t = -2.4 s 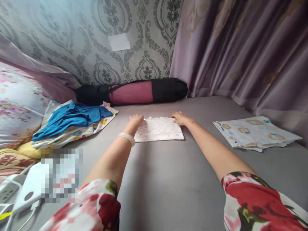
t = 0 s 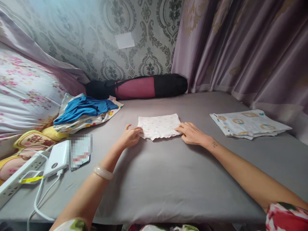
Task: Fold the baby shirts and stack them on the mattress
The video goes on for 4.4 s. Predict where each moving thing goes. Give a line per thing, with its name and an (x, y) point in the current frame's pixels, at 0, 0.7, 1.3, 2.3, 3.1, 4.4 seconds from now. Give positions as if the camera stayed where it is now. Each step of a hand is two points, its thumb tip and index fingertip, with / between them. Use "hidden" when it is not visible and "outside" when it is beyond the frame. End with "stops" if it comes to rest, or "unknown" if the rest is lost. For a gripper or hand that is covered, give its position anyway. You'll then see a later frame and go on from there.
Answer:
left hand: (137, 136)/(144, 135) (160, 124)/(159, 119) (159, 125)/(160, 116) (158, 122)/(154, 118) (153, 119)/(149, 120) (134, 120)/(138, 121)
right hand: (184, 134)/(175, 132) (161, 125)/(160, 118) (162, 125)/(160, 118) (165, 122)/(165, 117) (169, 121)/(170, 115) (156, 124)/(158, 118)

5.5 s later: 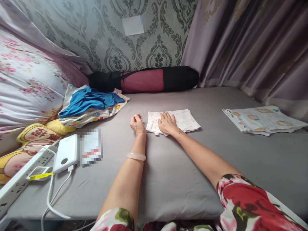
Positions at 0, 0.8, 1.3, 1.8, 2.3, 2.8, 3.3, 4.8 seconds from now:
left hand: (135, 115)/(139, 115) (135, 115)/(140, 116) (136, 115)/(140, 116) (148, 115)/(149, 114) (156, 121)/(158, 118) (159, 120)/(159, 116) (160, 121)/(158, 115) (164, 118)/(159, 113)
right hand: (159, 119)/(161, 114) (153, 119)/(155, 114) (146, 119)/(148, 113) (155, 113)/(154, 109) (161, 119)/(160, 114) (168, 118)/(167, 112) (168, 118)/(168, 113) (181, 116)/(182, 111)

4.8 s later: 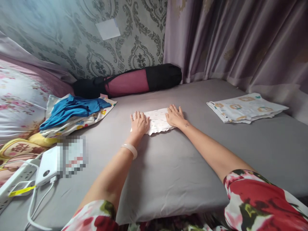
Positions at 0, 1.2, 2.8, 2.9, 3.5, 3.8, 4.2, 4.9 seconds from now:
white baby shirt with pink print: (156, 121) (156, 121) (153, 121) (159, 118) (217, 110) (232, 105) (237, 105) (232, 109)
left hand: (149, 118)/(144, 114) (150, 123)/(149, 120) (142, 111)/(134, 117) (148, 108)/(141, 112) (206, 102)/(203, 103) (224, 100)/(220, 102) (228, 102)/(225, 104) (223, 110)/(222, 113)
right hand: (166, 114)/(167, 108) (153, 122)/(152, 116) (177, 114)/(176, 114) (184, 112)/(184, 112) (254, 104)/(257, 104) (275, 92)/(273, 94) (279, 90)/(279, 88) (267, 97)/(268, 95)

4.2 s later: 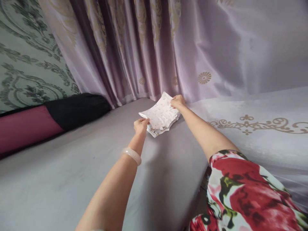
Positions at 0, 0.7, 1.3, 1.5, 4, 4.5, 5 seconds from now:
blue Pepsi T-shirt: outside outside outside outside outside (38, 171) (67, 171)
left hand: (148, 119)/(148, 120) (150, 125)/(150, 127) (139, 137)/(139, 137) (119, 146)/(119, 146) unknown
right hand: (171, 102)/(171, 101) (169, 107)/(170, 106) (168, 111)/(172, 110) (168, 111)/(172, 110) (101, 163)/(104, 152) (43, 167)/(47, 160) (52, 156)/(53, 156)

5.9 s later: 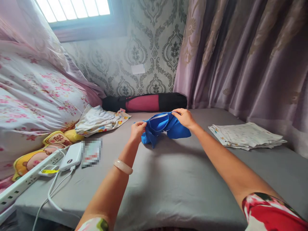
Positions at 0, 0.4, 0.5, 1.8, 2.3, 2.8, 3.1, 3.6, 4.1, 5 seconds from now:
blue Pepsi T-shirt: (163, 128) (160, 113) (160, 110) (159, 105) (163, 107) (166, 106) (163, 136) (162, 152) stops
left hand: (149, 122)/(146, 123) (136, 88)/(135, 89) (137, 81)/(135, 82) (145, 80)/(143, 79) (140, 81)/(143, 79) (129, 66)/(131, 61) (140, 88)/(142, 88) (151, 121)/(149, 122) (151, 119)/(149, 120) (147, 121)/(145, 123)
right hand: (172, 112)/(171, 112) (180, 86)/(181, 88) (185, 78)/(185, 81) (185, 79)/(185, 82) (190, 77)/(187, 78) (208, 59)/(203, 64) (189, 89)/(188, 92) (176, 118)/(175, 120) (175, 119)/(174, 121) (172, 118)/(172, 122)

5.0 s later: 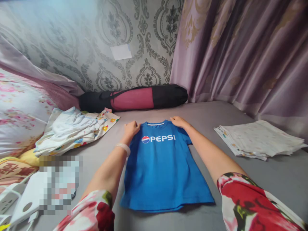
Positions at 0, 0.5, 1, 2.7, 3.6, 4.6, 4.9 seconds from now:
left hand: (141, 124)/(138, 127) (128, 136)/(124, 138) (133, 134)/(129, 135) unknown
right hand: (170, 119)/(171, 123) (186, 126)/(187, 124) (187, 130)/(186, 127) (192, 125)/(190, 123) (201, 141)/(199, 143) (201, 185)/(214, 191) (201, 186)/(214, 192)

